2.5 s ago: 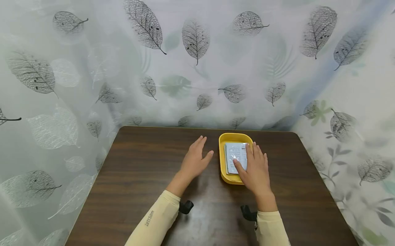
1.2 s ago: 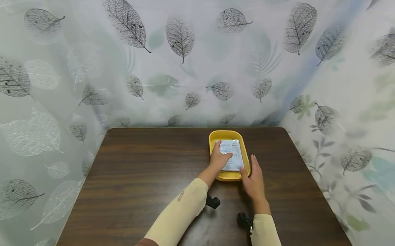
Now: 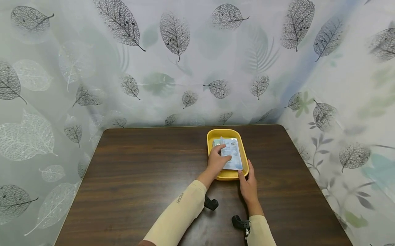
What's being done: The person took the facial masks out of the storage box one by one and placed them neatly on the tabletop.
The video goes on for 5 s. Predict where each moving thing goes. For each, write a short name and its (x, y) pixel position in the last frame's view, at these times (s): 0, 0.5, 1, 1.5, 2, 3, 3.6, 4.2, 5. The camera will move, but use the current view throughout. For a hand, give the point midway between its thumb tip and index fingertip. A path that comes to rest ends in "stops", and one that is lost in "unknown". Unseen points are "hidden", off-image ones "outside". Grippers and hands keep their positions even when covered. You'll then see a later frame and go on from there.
light blue facial mask packet: (230, 154) (230, 153) (223, 141) (200, 128) (186, 140) (189, 152) stops
left hand: (230, 150) (228, 148) (220, 136) (193, 126) (181, 137) (187, 153) (187, 152) (184, 138) (217, 130)

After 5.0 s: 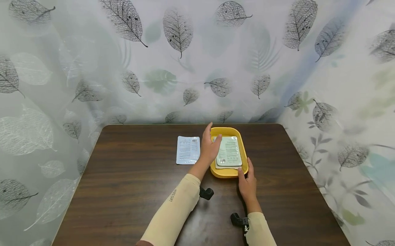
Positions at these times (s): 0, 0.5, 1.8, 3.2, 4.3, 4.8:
pale green facial mask packet: (228, 151) (228, 151) (230, 150) (232, 148) (216, 122) (195, 114)
left hand: (218, 128) (228, 144) (233, 149) (232, 148) (212, 123) (189, 114)

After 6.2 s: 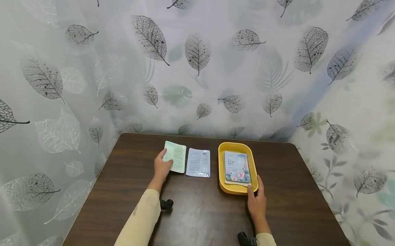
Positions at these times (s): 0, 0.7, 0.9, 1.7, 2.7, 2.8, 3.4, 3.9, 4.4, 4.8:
left hand: (171, 155) (170, 161) (171, 161) (170, 161) (207, 125) (217, 125) (242, 156) (241, 163) (243, 166) (245, 167)

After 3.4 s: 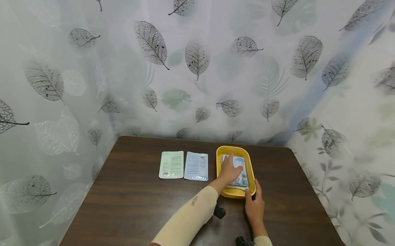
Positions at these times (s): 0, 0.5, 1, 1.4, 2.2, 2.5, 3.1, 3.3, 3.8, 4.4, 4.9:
blue facial mask packet with pink flowers: (235, 171) (236, 171) (237, 171) (241, 170) (238, 162) (231, 145) (203, 128) (191, 127) (163, 133) (147, 157) (144, 163)
left hand: (239, 159) (238, 166) (241, 169) (242, 170) (236, 160) (229, 147) (198, 130) (186, 127) (158, 133) (143, 156) (142, 164)

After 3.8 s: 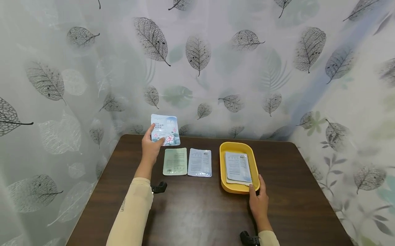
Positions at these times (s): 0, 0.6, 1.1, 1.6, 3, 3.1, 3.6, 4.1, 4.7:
blue facial mask packet with pink flowers: (165, 131) (150, 154) (147, 161) (149, 166) (152, 163) stops
left hand: (160, 131) (145, 154) (145, 162) (147, 168) (159, 141) (163, 137) (188, 125) (224, 128) (240, 144)

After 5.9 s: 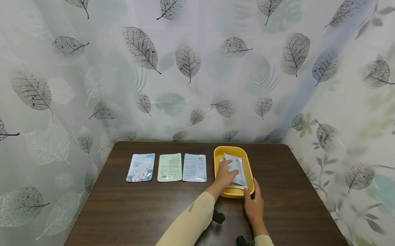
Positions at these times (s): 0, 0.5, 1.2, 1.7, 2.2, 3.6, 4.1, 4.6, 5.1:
light blue facial mask packet: (235, 169) (237, 170) (232, 163) (218, 154) (193, 148) (136, 198) (134, 202) stops
left hand: (237, 165) (236, 165) (230, 157) (215, 149) (188, 143) (132, 194) (130, 202) (132, 201) (131, 197)

